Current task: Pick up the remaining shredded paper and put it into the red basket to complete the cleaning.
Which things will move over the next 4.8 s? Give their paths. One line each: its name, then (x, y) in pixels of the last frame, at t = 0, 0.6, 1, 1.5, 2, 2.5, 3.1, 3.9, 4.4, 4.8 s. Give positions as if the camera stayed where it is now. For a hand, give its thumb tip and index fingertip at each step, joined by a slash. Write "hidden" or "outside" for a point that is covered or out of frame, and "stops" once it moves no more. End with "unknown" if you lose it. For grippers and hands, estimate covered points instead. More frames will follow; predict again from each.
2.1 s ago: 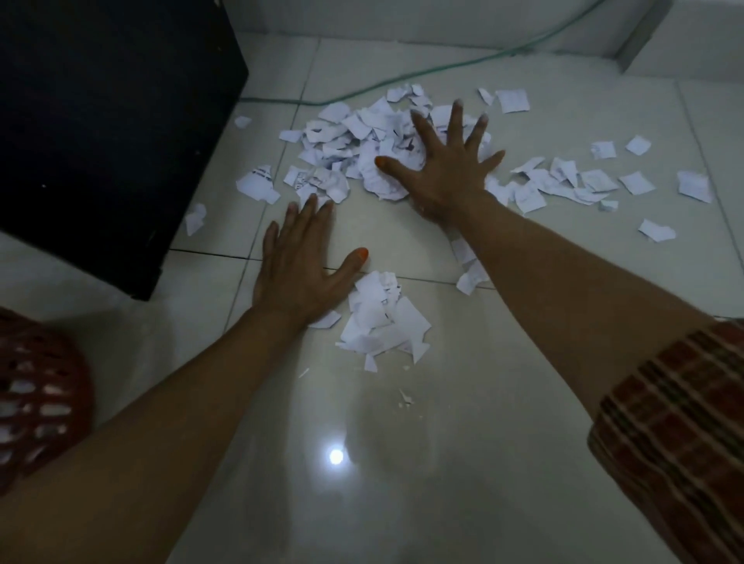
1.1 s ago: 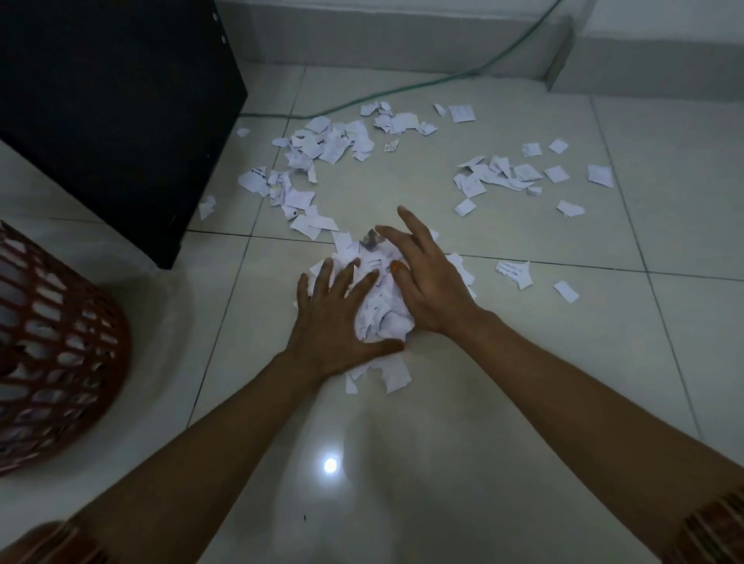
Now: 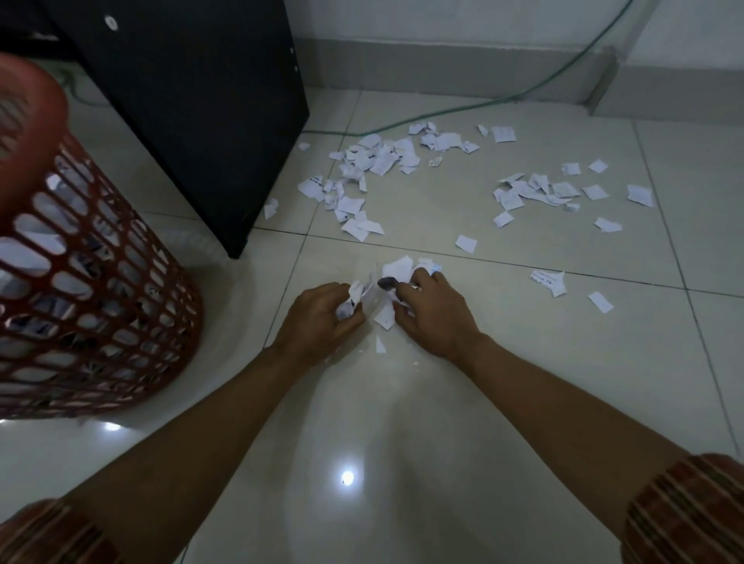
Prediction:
bunch of white paper scraps: (378, 293) (361, 207) (159, 66) outside outside outside outside hidden hidden hidden
left hand: (359, 298)/(344, 315) (352, 224)/(323, 235) (160, 86)/(128, 113) outside outside outside outside (276, 191)/(297, 159) (300, 287)/(314, 257) (303, 311)/(304, 283)
right hand: (398, 307)/(403, 296) (384, 252)/(396, 253) (216, 97)/(240, 104) outside outside outside outside (323, 228)/(327, 191) (337, 433)/(307, 373) (337, 328)/(327, 281)

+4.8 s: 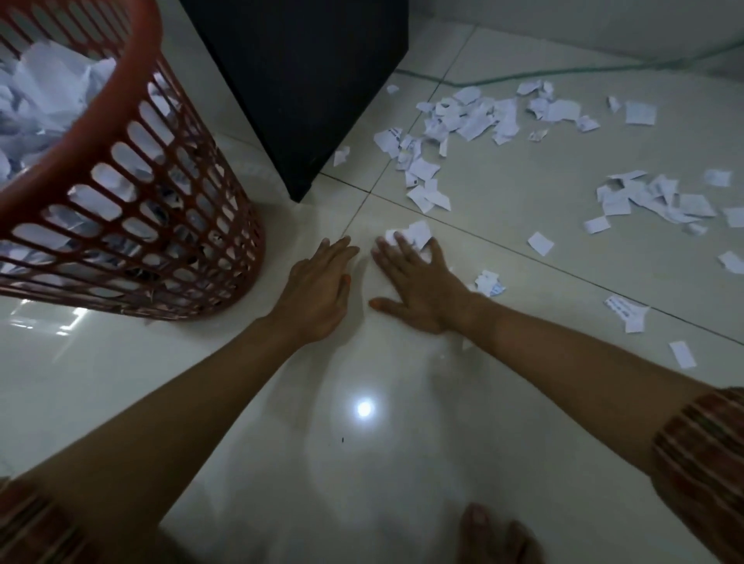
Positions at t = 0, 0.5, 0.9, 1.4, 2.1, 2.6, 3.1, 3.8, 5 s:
handful of white paper scraps: (423, 180) (423, 180) (423, 180) (423, 180) (423, 180) (426, 168) (464, 170) (455, 211) (391, 218)
handful of white paper scraps: (645, 197) (645, 197) (645, 197) (645, 197) (645, 197) (571, 194) (503, 244) (514, 283) hidden
left hand: (344, 274)/(352, 245) (378, 282)/(383, 255) (405, 272)/(405, 238) (489, 367)/(484, 280) (480, 260)/(460, 208) (485, 219)/(462, 169) (503, 185)/(485, 165) (464, 203)/(450, 217) (394, 213)/(381, 231)
right hand: (373, 300)/(377, 248) (414, 390)/(397, 329) (437, 283)/(431, 247) (559, 312)/(613, 288) (533, 228)/(551, 202) (534, 201)/(560, 175) (522, 232)/(540, 209) (483, 264)/(519, 223) (445, 244)/(465, 264)

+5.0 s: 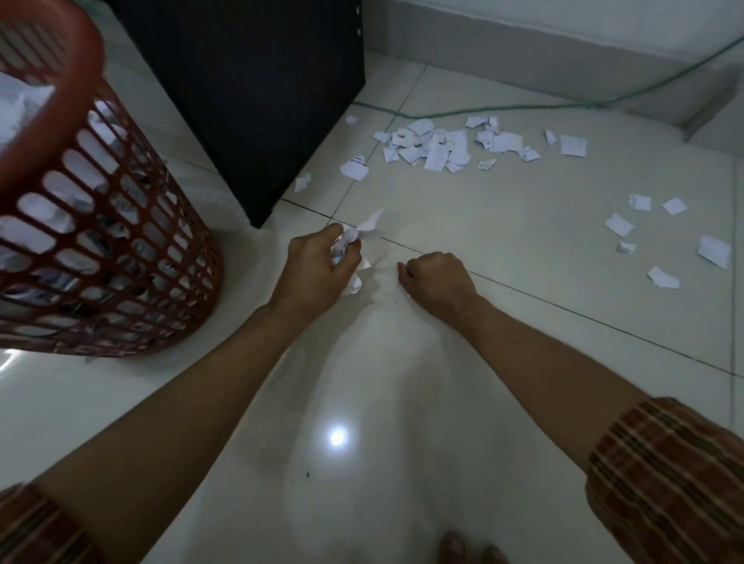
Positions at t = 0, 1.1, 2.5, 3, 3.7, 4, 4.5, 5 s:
handful of white paper scraps: (351, 243) outside hidden hidden hidden hidden hidden hidden
left hand: (353, 239)/(341, 257) outside outside outside (332, 233)/(354, 193) (355, 279)/(389, 244) (406, 273)/(409, 237) (515, 243)/(510, 209)
right hand: (406, 267)/(426, 286) outside outside outside (392, 221)/(403, 193) (379, 373)/(402, 304) (446, 280)/(463, 236) (618, 235)/(678, 218)

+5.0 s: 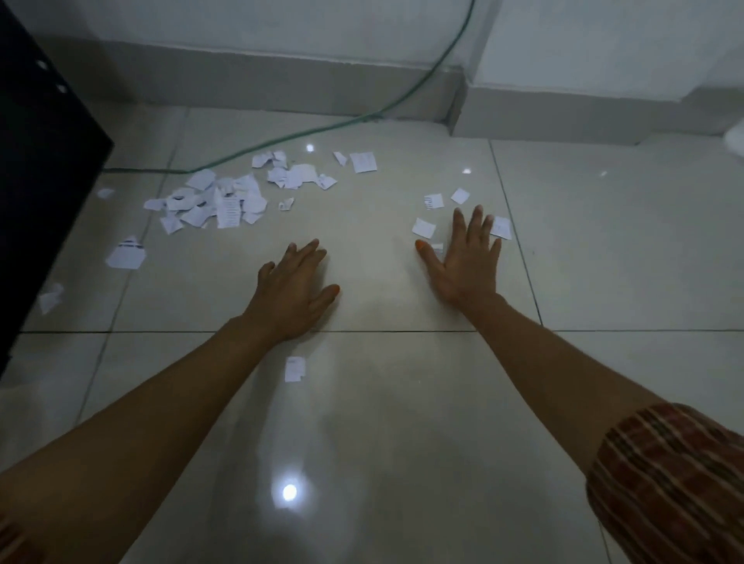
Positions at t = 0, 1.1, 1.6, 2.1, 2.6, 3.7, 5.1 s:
wad of white paper scraps: (213, 202) (213, 202) (213, 202) (213, 202) (213, 202) (174, 214) (205, 343)
clump of white paper scraps: (451, 227) (330, 249) (330, 249) (250, 269) (251, 265) (260, 280) (251, 333)
left hand: (335, 285)/(320, 248) (247, 258)/(227, 232) (244, 248)/(221, 224) (191, 226)/(170, 215) (191, 229)/(175, 217) (180, 195)/(138, 169) (118, 301)/(58, 277)
right hand: (423, 243)/(462, 211) (314, 187)/(332, 161) (255, 180)/(271, 147) (235, 278)/(220, 251) (223, 173)/(233, 147) (229, 229)/(239, 202) (225, 335)/(234, 277)

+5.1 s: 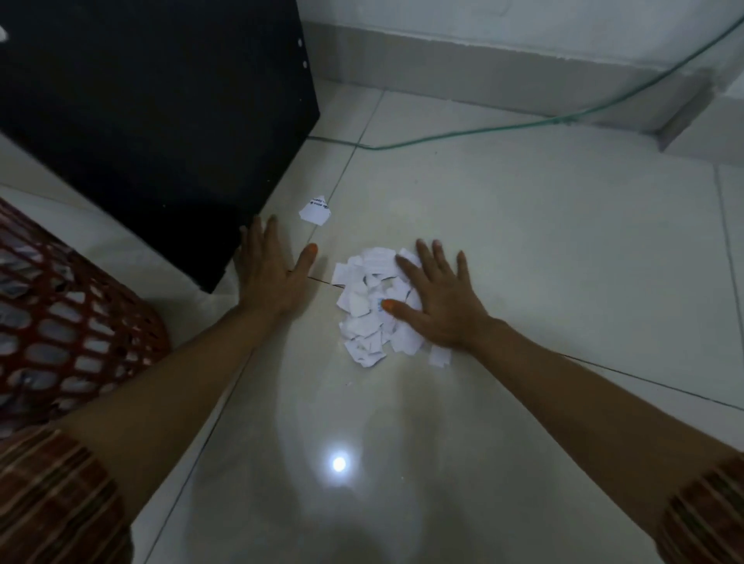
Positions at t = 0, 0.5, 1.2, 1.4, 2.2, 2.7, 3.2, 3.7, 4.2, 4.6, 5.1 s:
wad of white paper scraps: (366, 305) (364, 308) (382, 295) (368, 290) (355, 293) (325, 268) (106, 208) hidden outside hidden hidden
clump of white paper scraps: (403, 308) (412, 321) (435, 313) (430, 306) (399, 310) (405, 311) (385, 231) (27, 127) outside hidden hidden
left hand: (310, 249)/(270, 218) (361, 255)/(345, 225) (401, 330)/(383, 285) (380, 310)/(368, 290) (351, 291)/(342, 309) (338, 264)/(323, 286) (224, 198)/(193, 227) outside outside outside outside
right hand: (389, 302)/(401, 252) (398, 321)/(410, 266) (426, 336)/(441, 291) (422, 338)/(437, 292) (382, 317)/(394, 303) (396, 310)/(413, 316) (366, 241)/(377, 258) outside outside outside outside

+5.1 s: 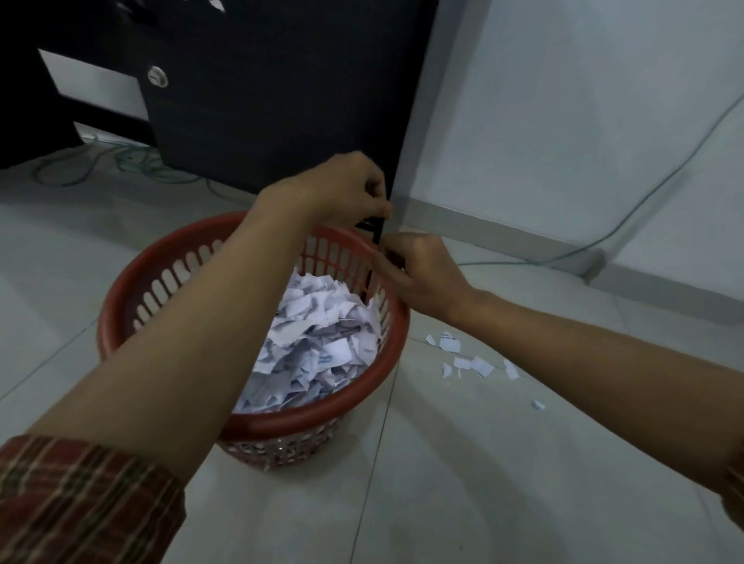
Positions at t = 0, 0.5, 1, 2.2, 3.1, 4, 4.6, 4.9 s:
few small paper scraps: (449, 343) (449, 343) (449, 343) (451, 344) (484, 385) (474, 390) (468, 392) (466, 401)
few small paper scraps: (538, 405) (538, 405) (539, 406) (486, 390) (507, 408) (490, 392) (487, 397) hidden
left hand: (390, 205)/(382, 213) (499, 302)/(495, 302) (494, 395)/(491, 383) (448, 360)/(450, 335) (485, 388)/(476, 389) (468, 387)/(469, 391) (469, 390)/(470, 392) (467, 401)/(470, 406)
right hand: (372, 248)/(388, 268) (497, 327)/(500, 332) (539, 417)/(546, 408) (499, 395)/(483, 384) (503, 411)/(496, 377) (496, 394)/(485, 390) (494, 399)/(494, 402) (501, 402)/(502, 405)

